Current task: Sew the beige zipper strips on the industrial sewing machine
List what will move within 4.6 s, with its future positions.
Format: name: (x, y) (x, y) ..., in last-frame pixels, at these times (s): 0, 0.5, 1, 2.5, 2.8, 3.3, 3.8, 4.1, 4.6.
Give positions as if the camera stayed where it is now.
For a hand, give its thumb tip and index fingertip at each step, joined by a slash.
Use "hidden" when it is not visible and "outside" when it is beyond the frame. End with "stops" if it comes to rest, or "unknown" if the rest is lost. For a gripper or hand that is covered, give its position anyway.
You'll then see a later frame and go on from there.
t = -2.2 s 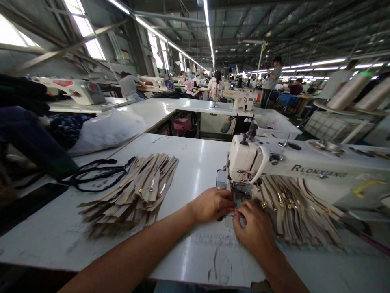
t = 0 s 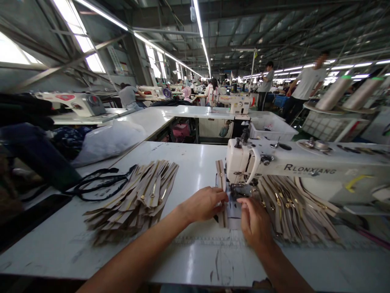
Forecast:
beige zipper strip: (221, 194) (238, 228) (247, 245) (249, 253) (248, 251) (247, 250) stops
left hand: (220, 208)/(229, 205) (237, 233)/(240, 223) (237, 200)/(231, 204) (230, 206)/(235, 203) (231, 205)/(235, 203) (232, 201)/(235, 203) (232, 199)/(236, 201) (232, 201)/(234, 203) (232, 202)/(234, 200)
right hand: (245, 207)/(237, 203) (247, 208)/(239, 202) (245, 204)/(237, 199) (238, 206)/(234, 205) (239, 206)/(234, 202) (238, 207)/(234, 204) (237, 204)/(234, 202) stops

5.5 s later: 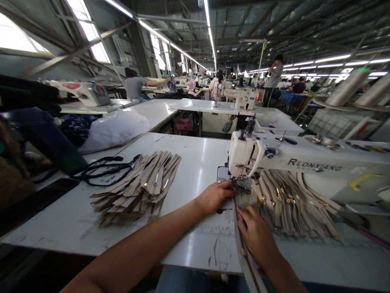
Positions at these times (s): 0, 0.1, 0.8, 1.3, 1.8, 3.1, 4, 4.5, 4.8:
beige zipper strip: (243, 244) (242, 244) (234, 224) (232, 205) (232, 205) (136, 187) hidden hidden hidden
beige zipper strip: (316, 194) (316, 194) (316, 194) (316, 194) (316, 194) hidden (330, 192) (284, 260) (212, 202)
left hand: (232, 195)/(239, 196) (232, 196)/(237, 196) (231, 197)/(233, 198) (230, 195)/(233, 196) (230, 195)/(232, 197) (139, 175)/(136, 177) (242, 206)/(244, 208) unknown
right hand: (241, 215)/(234, 209) (241, 214)/(234, 210) (237, 200)/(234, 191) (236, 198)/(233, 189) (236, 199)/(233, 189) (228, 201)/(226, 193) (351, 202)/(342, 202) (302, 270)/(283, 261) unknown

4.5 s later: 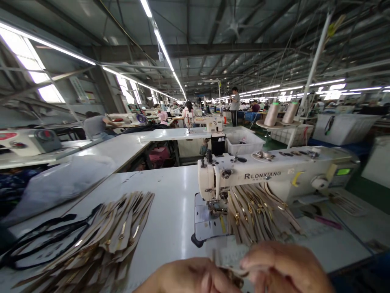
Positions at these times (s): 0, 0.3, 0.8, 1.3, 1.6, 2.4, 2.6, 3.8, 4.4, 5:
beige zipper strip: (239, 272) (186, 238) (199, 211) (200, 212) (190, 230) (206, 224) (206, 225) (208, 214) stops

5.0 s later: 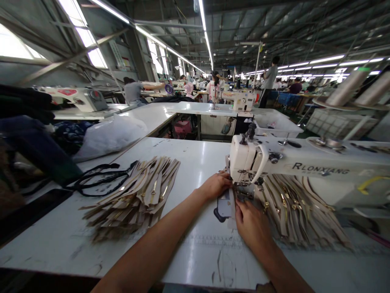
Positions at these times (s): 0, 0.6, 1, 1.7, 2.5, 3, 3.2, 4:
left hand: (232, 187)/(232, 192) (231, 192)/(232, 188) (234, 211)/(235, 203) (234, 212)/(240, 213) (234, 213)/(241, 213) stops
right hand: (239, 207)/(235, 201) (240, 208)/(235, 204) (242, 213)/(238, 213) (248, 215)/(245, 221) (244, 219)/(246, 229) (247, 219)/(245, 226) (361, 211)/(369, 192) outside

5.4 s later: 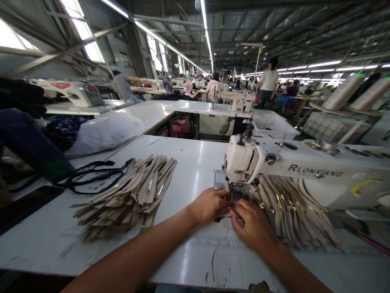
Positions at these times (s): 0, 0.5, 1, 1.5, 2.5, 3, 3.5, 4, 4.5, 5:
beige zipper strip: (230, 194) (229, 192) (229, 190) (229, 188) (218, 191) (240, 213) (233, 224) (239, 231) (242, 240) (244, 249)
left hand: (232, 209)/(232, 207) (230, 198)/(227, 199) (227, 192)/(230, 191) (226, 193)/(232, 190) (220, 212)/(222, 213) (248, 214)/(236, 205) (228, 204)/(228, 197) (231, 207)/(233, 206) (230, 209)/(237, 205) (231, 206)/(237, 204)
right hand: (234, 210)/(235, 216) (233, 207)/(231, 205) (232, 209)/(231, 201) (231, 217)/(227, 212) (240, 220)/(235, 210) (246, 214)/(237, 206) (235, 207)/(230, 211) (237, 206)/(231, 207) stops

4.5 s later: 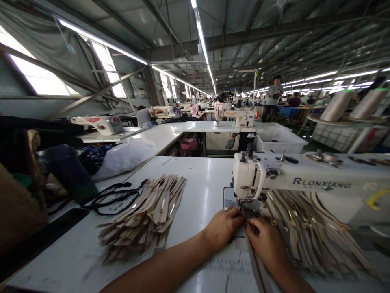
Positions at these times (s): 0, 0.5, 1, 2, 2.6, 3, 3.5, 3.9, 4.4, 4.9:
beige zipper strip: (258, 265) (261, 275) (261, 275) (262, 279) (261, 277) (262, 279) (260, 278) (253, 270) (245, 240) (244, 240)
left hand: (242, 228)/(249, 224) (243, 225)/(248, 222) (244, 222)/(247, 222) (242, 218)/(244, 218) (243, 219)/(247, 216) (244, 219)/(248, 218) (243, 219)/(246, 221) (243, 220)/(244, 221) (240, 218)/(242, 220) (240, 218)/(241, 220)
right hand: (249, 223)/(246, 225) (250, 224)/(245, 226) (251, 225)/(245, 223) (248, 221)/(244, 218) (248, 222)/(244, 222) (256, 238)/(248, 231) (255, 239)/(245, 240) (249, 225)/(243, 227) (245, 221)/(242, 217) (245, 221)/(241, 214)

